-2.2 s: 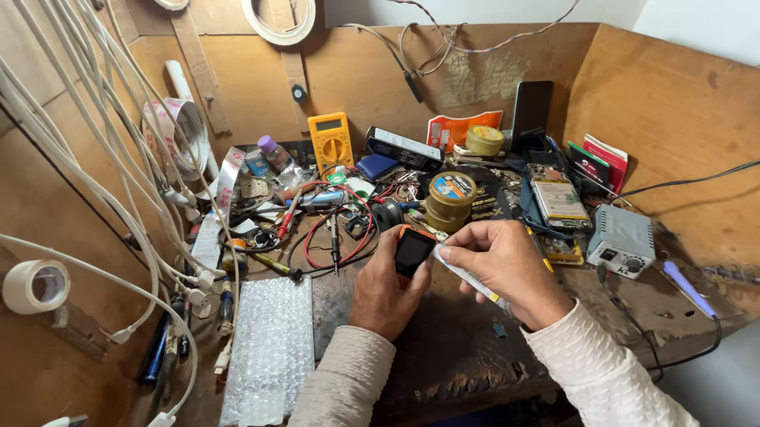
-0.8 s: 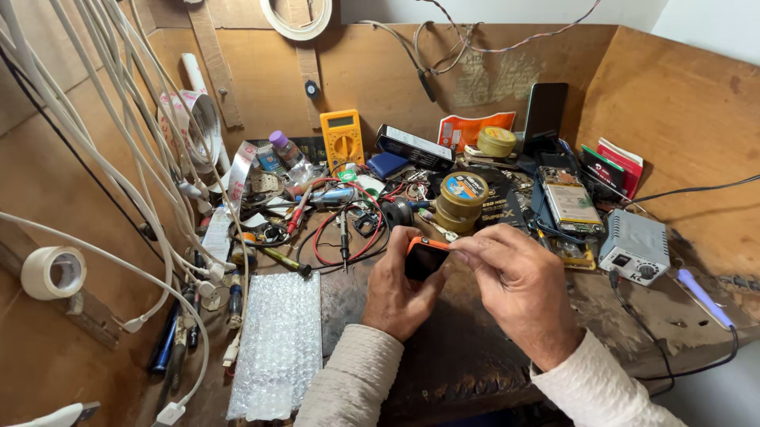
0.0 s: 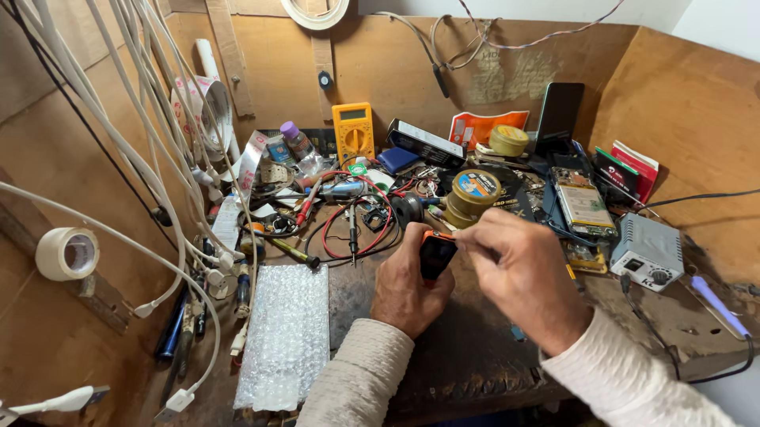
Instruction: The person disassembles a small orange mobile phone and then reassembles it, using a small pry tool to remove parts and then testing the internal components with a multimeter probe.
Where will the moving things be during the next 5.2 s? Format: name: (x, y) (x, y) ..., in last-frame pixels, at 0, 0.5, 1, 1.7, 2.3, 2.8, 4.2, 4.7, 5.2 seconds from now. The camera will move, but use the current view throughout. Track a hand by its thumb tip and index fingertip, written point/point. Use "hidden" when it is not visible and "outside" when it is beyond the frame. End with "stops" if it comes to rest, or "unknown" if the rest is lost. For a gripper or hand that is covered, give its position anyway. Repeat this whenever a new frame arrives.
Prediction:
small orange mobile phone: (436, 255) (437, 258) (431, 250) (430, 246) (415, 243) (399, 262) stops
flat metal pry blade with yellow band: (458, 237) hidden hidden (446, 230) (503, 240) (463, 312) hidden (422, 264) (419, 265)
left hand: (445, 266)/(429, 234) (443, 273)/(430, 236) (445, 259)/(422, 233) (442, 257)/(423, 234) (436, 250)/(419, 230) (383, 221)/(398, 227) (364, 228)/(387, 231) stops
right hand: (463, 245)/(458, 235) (462, 246)/(455, 239) (459, 245)/(456, 240) (464, 234)/(455, 220) (498, 216)/(494, 208) (454, 281)/(446, 278) (423, 279)/(422, 261) (423, 269)/(420, 267) (421, 268)/(416, 268)

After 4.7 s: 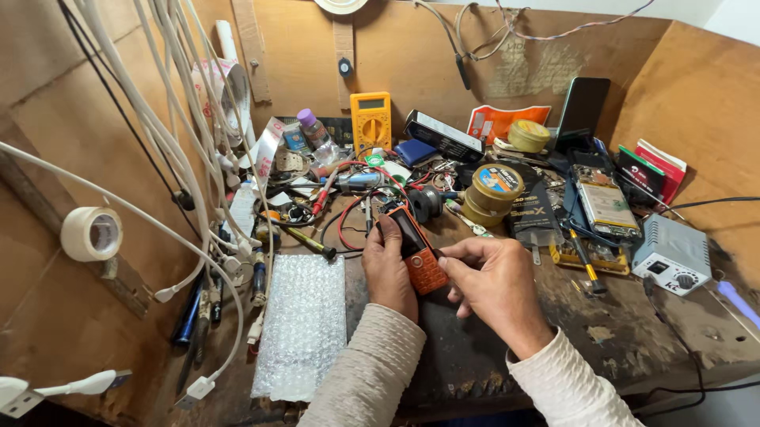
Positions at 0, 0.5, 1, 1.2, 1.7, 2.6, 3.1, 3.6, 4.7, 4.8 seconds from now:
flat metal pry blade with yellow band: (441, 255) (438, 256) (443, 258) (446, 259) (451, 261) (484, 295) (460, 301) (450, 263) (445, 258) (446, 258)
left hand: (382, 215)/(405, 223) (380, 215)/(408, 221) (419, 222)/(396, 208) (438, 234)/(393, 205) (439, 237)/(393, 199) (422, 229)/(396, 210) (408, 226)/(399, 222) (407, 223)/(385, 211) (397, 226)/(381, 219) (398, 227)/(383, 221)
right hand: (442, 260)/(439, 258) (440, 259)/(435, 258) (444, 266)/(442, 259) (450, 265)/(450, 256) (454, 263)/(448, 262) (472, 259)/(467, 253) (453, 270)/(450, 262) (451, 267)/(455, 264) (450, 267)/(450, 256) (445, 262)/(440, 260)

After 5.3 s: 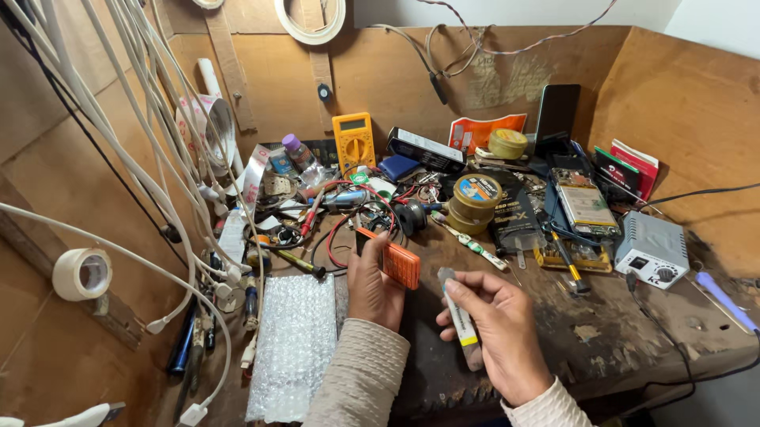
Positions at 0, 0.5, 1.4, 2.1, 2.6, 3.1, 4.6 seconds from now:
small orange mobile phone: (393, 260) (386, 264) (398, 265) (403, 276) (407, 278) (407, 279) (408, 266)
flat metal pry blade with yellow band: (461, 318) (453, 323) (454, 320) (421, 290) (424, 294) (422, 297) (443, 305)
left hand: (381, 234)/(374, 234) (373, 236)/(389, 235) (377, 229)/(396, 235) (386, 236)/(405, 241) (390, 238)/(408, 243) (392, 241)/(409, 246) (396, 233)/(385, 227)
right hand: (454, 285)/(447, 281) (445, 294)/(439, 292) (446, 296)/(443, 294) (415, 292)/(415, 274) (420, 296)/(420, 277) (419, 297)/(417, 280) (440, 310)/(444, 302)

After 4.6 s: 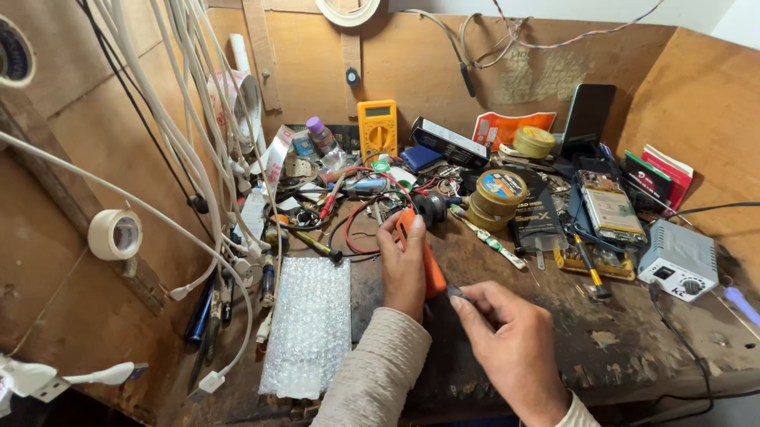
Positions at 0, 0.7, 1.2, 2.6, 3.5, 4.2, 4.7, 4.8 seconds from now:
small orange mobile phone: (425, 255) (425, 251) (419, 255) (427, 258) (437, 267) (467, 280) (474, 283) (477, 281)
flat metal pry blade with yellow band: (461, 297) (451, 271) (448, 302) (442, 254) (448, 263) (498, 268) (525, 284) (527, 283)
left hand: (416, 221)/(404, 214) (404, 220)/(421, 215) (407, 223)/(428, 211) (410, 224)/(427, 208) (419, 230)/(443, 234) (467, 259)/(478, 263) (473, 263)/(488, 271) (476, 262)/(487, 270)
right hand: (458, 301)/(462, 293) (451, 275)/(449, 276) (437, 283)/(436, 292) (439, 248)/(437, 253) (445, 261)/(445, 265) (499, 270)/(497, 277) (517, 279)/(512, 275) (523, 279)/(519, 277)

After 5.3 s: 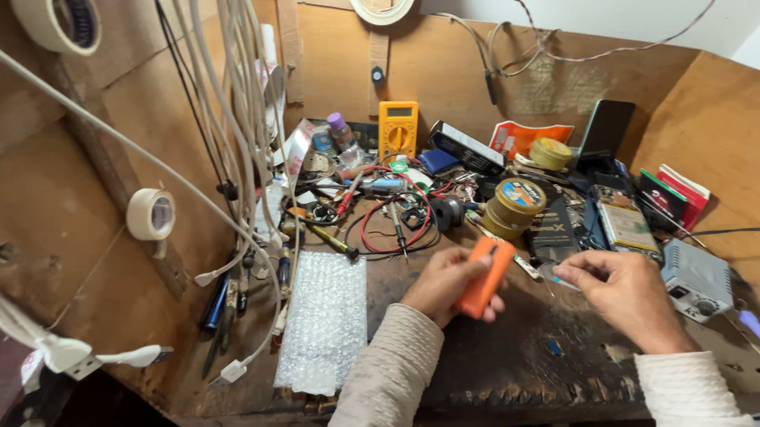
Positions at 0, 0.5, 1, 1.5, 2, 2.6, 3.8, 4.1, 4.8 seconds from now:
small orange mobile phone: (484, 279) (469, 251) (484, 257) (484, 258) (480, 259) stops
flat metal pry blade with yellow band: (560, 278) (523, 283) hidden hidden hidden hidden (561, 296) stops
left hand: (487, 258)/(493, 262) (463, 239)/(458, 219) (484, 242)/(458, 223) (488, 243)/(461, 222) (491, 250)/(461, 219) (496, 266)/(456, 222) (491, 268)/(452, 219) (486, 264)/(450, 221) (483, 261)/(455, 220)
right hand: (559, 271)/(564, 269) (522, 260)/(523, 245) (512, 286)/(508, 259) (505, 286)/(504, 261) (501, 292)/(522, 232) (499, 282)/(526, 235) (499, 281)/(521, 229) (520, 278)/(533, 231) (503, 282)/(512, 238)

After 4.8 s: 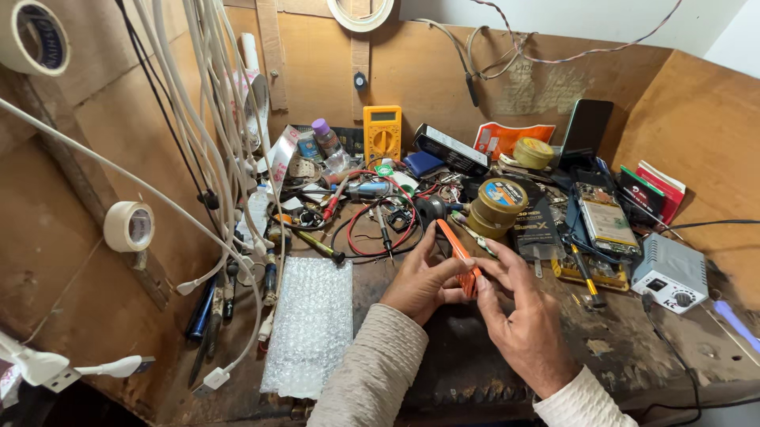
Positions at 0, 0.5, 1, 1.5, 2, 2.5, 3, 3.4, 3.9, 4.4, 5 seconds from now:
left hand: (465, 263)/(439, 223) (473, 272)/(437, 224) (462, 267)/(437, 227) (457, 257)/(459, 234) (452, 255)/(433, 228) (450, 253)/(447, 225) (440, 243)/(449, 240) (442, 246)/(435, 222) (452, 243)/(431, 222) (458, 253)/(439, 223) (450, 263)/(431, 219)
right hand: (483, 283)/(491, 240) (481, 291)/(496, 239) (489, 276)/(496, 243) (485, 283)/(486, 254) (485, 282)/(484, 257) (483, 285)/(480, 260) (481, 286)/(485, 260) (471, 289)/(474, 260) (473, 277)/(488, 236) (492, 266)/(512, 223) (497, 260)/(502, 233)

